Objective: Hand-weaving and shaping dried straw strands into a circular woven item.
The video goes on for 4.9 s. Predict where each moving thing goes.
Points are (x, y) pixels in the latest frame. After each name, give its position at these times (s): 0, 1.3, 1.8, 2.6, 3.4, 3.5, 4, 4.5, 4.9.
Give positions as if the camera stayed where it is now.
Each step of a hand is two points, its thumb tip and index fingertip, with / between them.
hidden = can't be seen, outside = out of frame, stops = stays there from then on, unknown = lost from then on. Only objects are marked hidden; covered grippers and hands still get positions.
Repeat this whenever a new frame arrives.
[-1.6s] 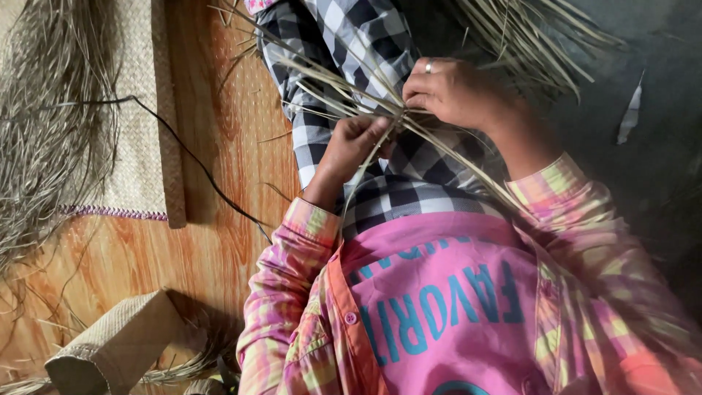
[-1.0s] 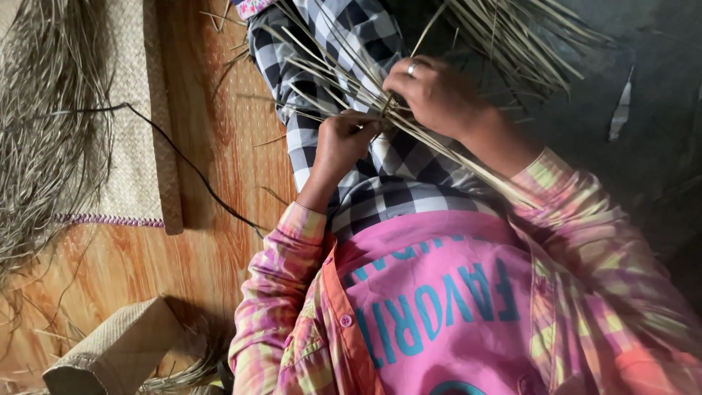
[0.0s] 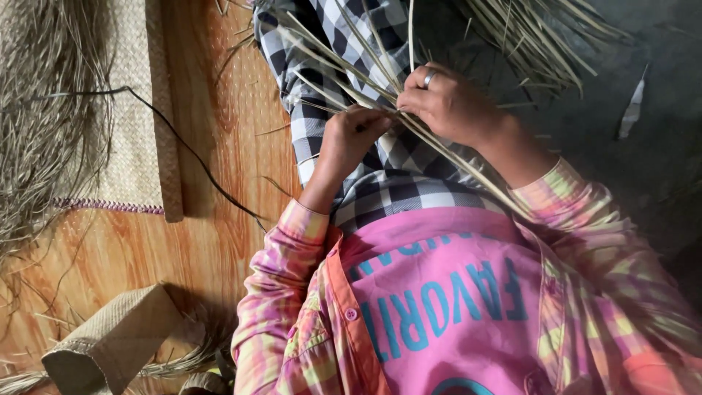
woven straw piece with radiating strands: (395, 112) (402, 97) (404, 102) stops
left hand: (386, 126)/(387, 118) (394, 114)/(397, 103) (397, 114)/(395, 104) (401, 107)/(401, 97) (401, 108)/(403, 101) (401, 108)/(403, 102) (400, 113)/(402, 106) (402, 117)/(404, 105) (402, 108)/(401, 105)
right hand: (406, 104)/(402, 105) (411, 90)/(408, 90) (408, 103)/(403, 97) (413, 113)/(408, 114) (419, 110)/(421, 107) (417, 113)/(420, 107) (424, 88)/(417, 82) (409, 91)/(406, 91) (416, 118)/(413, 121)

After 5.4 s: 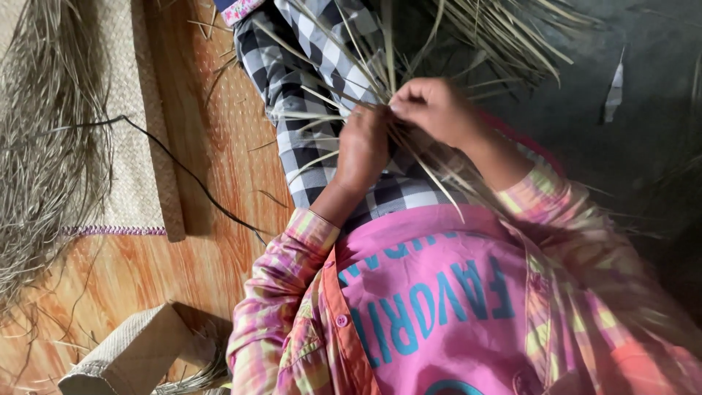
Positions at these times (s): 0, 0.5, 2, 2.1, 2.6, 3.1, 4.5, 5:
woven straw piece with radiating strands: (388, 112) (387, 108) (386, 113) (385, 113) (391, 117) (391, 118) (386, 118) (359, 111)
left hand: (384, 121)/(383, 113) (387, 120)/(383, 114) (385, 123)/(382, 121) (389, 122)/(384, 123) (384, 118)/(385, 121) (385, 119)/(380, 117) (378, 124)/(390, 59) (302, 74)/(296, 73)
right hand: (396, 108)/(393, 110) (399, 105)/(395, 101) (394, 109)/(392, 112) (402, 97)/(394, 99) (405, 133)/(409, 136) (431, 162)/(436, 161) (407, 125)/(409, 116) (399, 130)/(417, 132)

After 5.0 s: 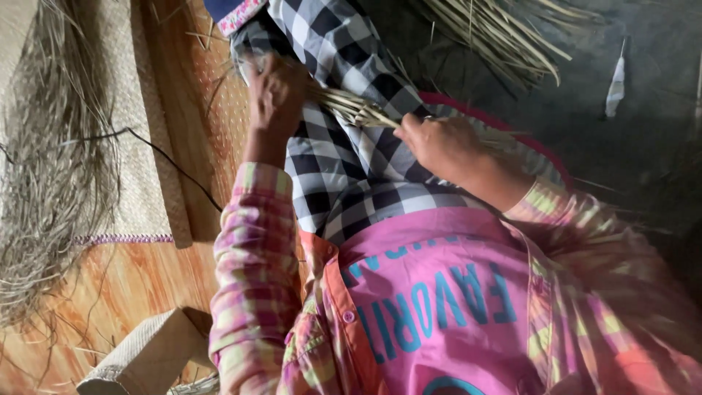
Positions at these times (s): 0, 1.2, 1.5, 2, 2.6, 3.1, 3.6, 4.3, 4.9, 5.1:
woven straw piece with radiating strands: (360, 112) (391, 121) (399, 119) (396, 120) (391, 114) (393, 107) (396, 112) (395, 116) (392, 111) (390, 109)
single dried straw strand: hidden hidden hidden hidden outside outside (423, 101) hidden hidden hidden
left hand: (304, 76)/(298, 76) (387, 128)/(374, 137) (390, 128)/(381, 133) (388, 126)/(378, 134) (390, 123)/(382, 128) (388, 115)/(381, 123) (388, 118)/(384, 118) (384, 132)/(391, 123) (384, 124)/(388, 118) (381, 121)/(387, 117)
right hand: (399, 130)/(417, 132) (500, 50)/(501, 49) (479, 69)/(489, 67) outside outside outside (442, 76)/(441, 73) (407, 105)/(399, 105) (400, 100)/(396, 99) (402, 100)/(400, 96)

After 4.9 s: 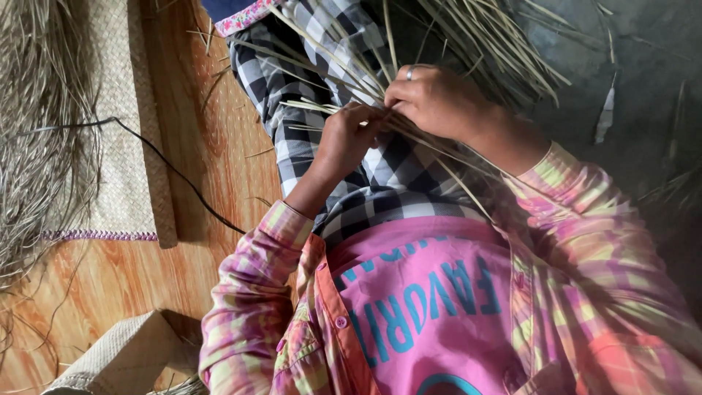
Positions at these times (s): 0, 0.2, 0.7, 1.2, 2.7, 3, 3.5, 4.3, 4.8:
woven straw piece with radiating strands: (388, 114) (387, 112) (386, 113) (380, 109) (386, 110) (385, 112) (401, 130) (379, 105) (387, 103)
left hand: (380, 127)/(384, 121) (377, 124)/(383, 121) (377, 126)/(381, 123) (381, 126)/(384, 119) (382, 119)/(380, 121) (392, 124)/(385, 124) (406, 141)/(402, 135) (384, 112)/(378, 111) (376, 117)/(377, 108)
right hand: (396, 104)/(393, 102) (399, 104)/(397, 100) (392, 129)/(390, 122) (376, 114)/(381, 108) (388, 114)/(388, 115) (384, 109)/(380, 100) (409, 137)/(404, 130) (384, 103)/(380, 99) (404, 96)/(401, 90)

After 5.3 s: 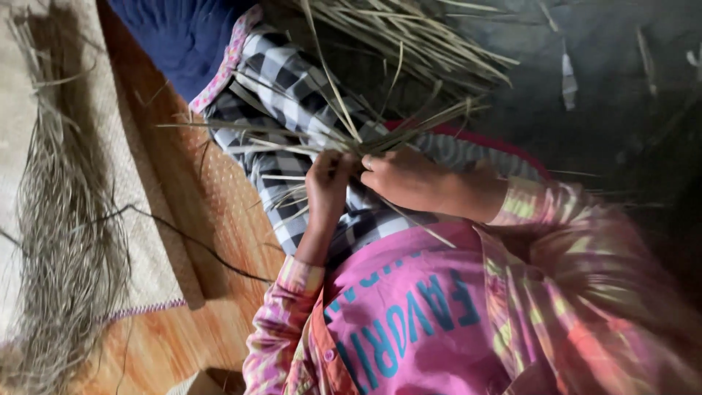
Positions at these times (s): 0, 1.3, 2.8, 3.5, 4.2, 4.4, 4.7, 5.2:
left hand: (349, 156)/(348, 157) (360, 166)/(360, 166) (346, 175)/(349, 165) (357, 168)/(354, 159) (354, 163)/(356, 155) (357, 163)/(356, 156) (356, 162)/(354, 158) (355, 169)/(357, 161)
right hand: (372, 177)/(372, 179) outside (360, 149)/(355, 148) (363, 151)/(359, 146) (365, 166)/(361, 167) (369, 149)/(366, 146) (377, 160)/(373, 144) (361, 162)/(358, 164)

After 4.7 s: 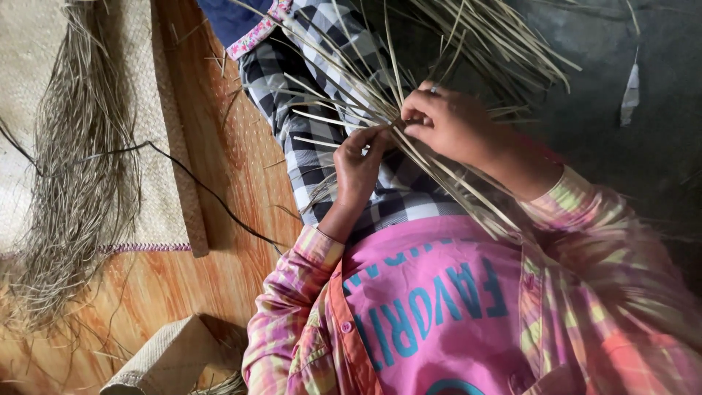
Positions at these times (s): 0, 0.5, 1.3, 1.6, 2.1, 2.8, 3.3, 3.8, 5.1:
right hand: (409, 135)/(408, 118) (395, 134)/(391, 136) (390, 125)/(386, 130) (403, 123)/(409, 122) (414, 193)/(413, 189) outside outside (395, 113)/(393, 113) (405, 122)/(391, 120)

